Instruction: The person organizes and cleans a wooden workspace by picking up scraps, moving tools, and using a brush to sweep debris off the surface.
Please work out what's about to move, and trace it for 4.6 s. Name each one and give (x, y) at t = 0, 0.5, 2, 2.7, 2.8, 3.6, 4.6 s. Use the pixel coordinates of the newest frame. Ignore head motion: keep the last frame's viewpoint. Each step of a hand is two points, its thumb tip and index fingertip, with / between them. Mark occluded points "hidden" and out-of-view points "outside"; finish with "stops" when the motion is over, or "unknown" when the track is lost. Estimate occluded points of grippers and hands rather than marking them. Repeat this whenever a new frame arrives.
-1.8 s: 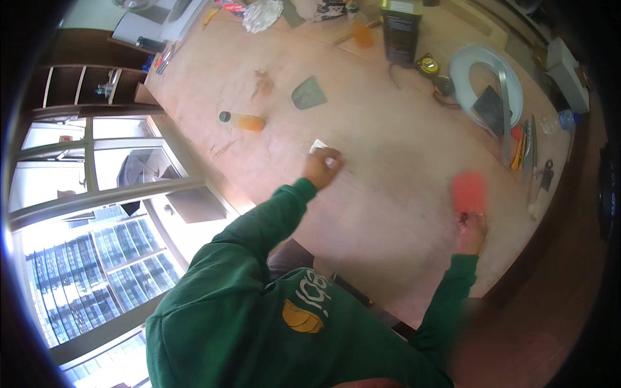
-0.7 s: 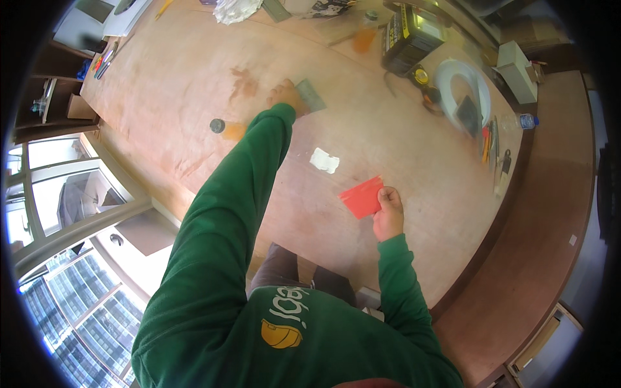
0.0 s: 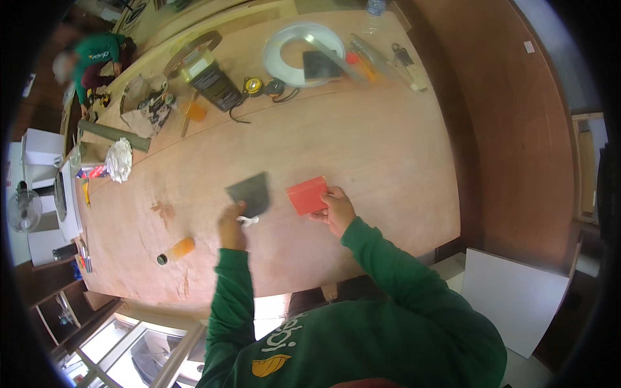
red plastic spreader: (308, 196) (391, 144) (371, 60) (387, 59) (382, 57) (370, 65) (370, 65)
gray-green spreader: (249, 195) (369, 143) (372, 56) hidden hidden hidden hidden
small bottle of orange liquid: (177, 251) (177, 251) (177, 251) (177, 251) (177, 251) (177, 251) (141, 136)
left hand: (238, 204)/(241, 206) (339, 182)/(331, 174) (277, 273)/(275, 271) (279, 274)/(276, 272) (281, 277)/(278, 274) (193, 254)/(173, 267) (155, 125)/(140, 131)
right hand: (324, 193)/(319, 191) (383, 146)/(383, 142) (379, 66)/(379, 60) (390, 58)/(389, 57) (386, 57)/(385, 54) (353, 130)/(349, 117) (305, 169)/(311, 148)

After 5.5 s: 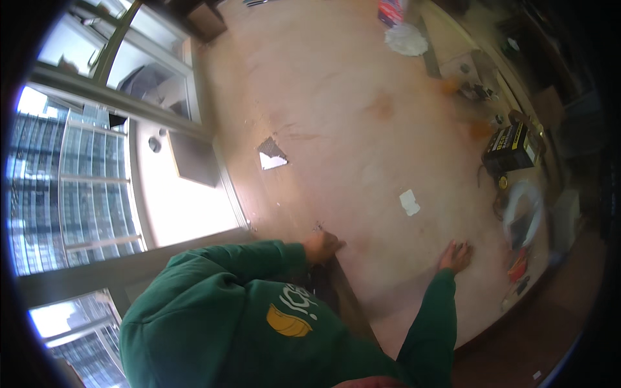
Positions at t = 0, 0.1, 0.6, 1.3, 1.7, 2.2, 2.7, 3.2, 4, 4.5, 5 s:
claw hammer with blue handle: hidden hidden hidden hidden hidden outside outside outside outside outside (272, 8)
metal file with black handle: hidden hidden hidden hidden hidden outside outside outside outside outside (276, 8)
left hand: (344, 249)/(335, 249) (326, 246)/(325, 238) (300, 212)/(300, 184) (142, 114)/(142, 125) (155, 78)/(155, 81) (176, 32)/(179, 33) (237, 5)/(241, 2) (252, 0)/outside (256, 3)/outside (256, 2)/(258, 2) (255, 3)/(259, 4)
right hand: (456, 242)/(469, 242) (457, 239)/(468, 238) (333, 185)/(312, 167) (252, 139)/(268, 139) (250, 124)/(266, 128) (217, 35)/(222, 41) (256, 13)/(256, 18) (258, 6)/(259, 9) (259, 7)/(260, 10) (258, 1)/(256, 5) (264, 12)/(264, 16)

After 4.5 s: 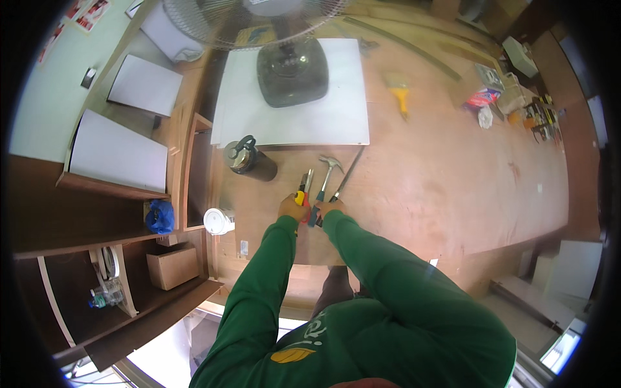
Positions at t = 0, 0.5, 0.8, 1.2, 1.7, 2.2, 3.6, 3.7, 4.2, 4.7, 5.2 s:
yellow utility knife and red scissors: (303, 197) (303, 206) (312, 213) (306, 240) (331, 226) (362, 214) (350, 251) (355, 244) (390, 138) (385, 100) (385, 83)
claw hammer with blue handle: (323, 190) (322, 189) (335, 191) (382, 220) (391, 198) (388, 184) (413, 90) (423, 92) stops
metal file with black handle: (343, 181) (343, 185) (354, 183) (397, 211) (404, 186) (399, 173) (423, 83) (432, 85) stops
yellow paintbrush: (400, 93) (400, 93) (400, 93) (400, 93) (400, 93) (400, 93) (400, 93) (400, 93) (400, 93) (448, 133) (483, 178)
left hand: (308, 205)/(299, 201) (311, 208)/(312, 203) (320, 212)/(318, 208) (312, 236)/(309, 234) (337, 226)/(336, 224) (366, 210)/(365, 209) (355, 244)/(352, 246) (359, 241)/(355, 243) (395, 134)/(390, 137) (385, 93)/(383, 94) (442, 120)/(446, 112)
right hand: (318, 202)/(322, 209) (320, 203)/(321, 206) (330, 204)/(335, 206) (371, 241)/(377, 242) (384, 213)/(389, 217) (383, 196)/(385, 199) (418, 97)/(419, 98) (423, 98)/(426, 100) (410, 108)/(413, 105) (442, 155)/(444, 153) (472, 204)/(474, 200)

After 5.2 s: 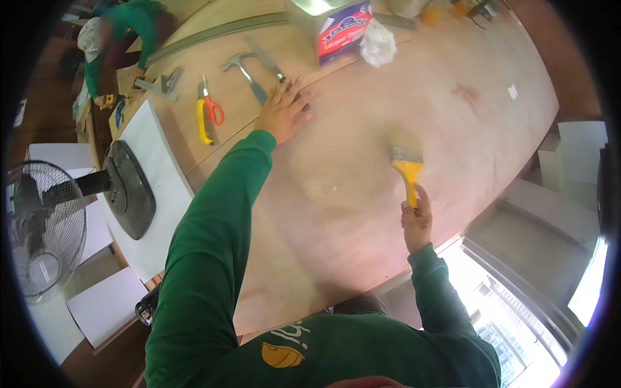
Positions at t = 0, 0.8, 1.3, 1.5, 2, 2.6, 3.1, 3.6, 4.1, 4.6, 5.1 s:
yellow paintbrush: (408, 169) (404, 72) (372, 93) (463, 98) (315, 183) (280, 178) (228, 348) (445, 284) (350, 289) (467, 222) (507, 208)
left hand: (302, 110)/(302, 92) (297, 213)/(290, 193) (286, 269)/(280, 256) (275, 278)/(270, 266) (260, 318)/(253, 309) (290, 374)/(291, 377) (272, 373)/(269, 369) (276, 366)/(275, 370) (273, 367)/(271, 371) (307, 363)/(301, 369) (318, 343)/(314, 335)
right hand: (405, 210)/(409, 197) (411, 61)/(412, 63) (380, 85)/(383, 83) (465, 91)/(470, 94) (310, 178)/(303, 167) (287, 170)/(278, 162) (232, 345)/(228, 341) (417, 263)/(421, 255) (343, 280)/(341, 276) (438, 214)/(440, 205) (498, 194)/(498, 192)

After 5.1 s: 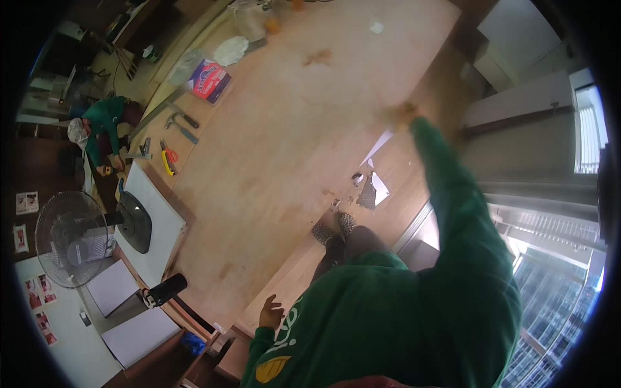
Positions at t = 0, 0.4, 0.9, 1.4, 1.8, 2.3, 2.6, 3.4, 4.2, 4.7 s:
yellow paintbrush: (400, 115) (294, 159) (370, 14) (358, 148) (455, 48) (430, 64) (415, 48) (431, 13) (419, 53) hidden
left hand: (280, 303)/(278, 297) (270, 230)/(267, 226) (365, 276)/(360, 278) (386, 246)/(382, 248) (383, 239)/(382, 242) (417, 191)/(423, 204) (431, 180)/(431, 187) (443, 112)/(442, 116) (466, 94)/(471, 105) (485, 163)/(481, 169)
right hand: (396, 113)/(398, 112) (285, 164)/(288, 163) (361, 14)/(361, 14) (363, 145)/(359, 145) (448, 50)/(448, 49) (430, 65)/(426, 65) (419, 50)/(415, 49) (432, 12)/(431, 14) (420, 51)/(417, 54) outside

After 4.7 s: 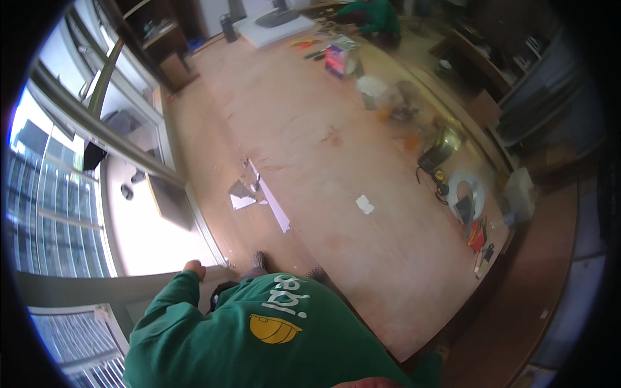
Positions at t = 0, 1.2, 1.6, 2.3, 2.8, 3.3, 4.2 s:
yellow paintbrush: hidden (230, 121) (305, 146) (206, 76) (228, 76) (242, 75) (257, 102)
left hand: (203, 274)/(201, 267) (179, 240)/(180, 245) (174, 246)/(175, 251) (157, 123)/(158, 126) (180, 91)/(179, 94) (189, 75)/(187, 78) (172, 91)/(171, 95)
right hand: (442, 342)/(443, 343) (230, 119)/(233, 118) (302, 138)/(307, 143) (208, 70)/(211, 74) (234, 72)/(236, 77) (245, 79)/(246, 81) (253, 109)/(254, 116)

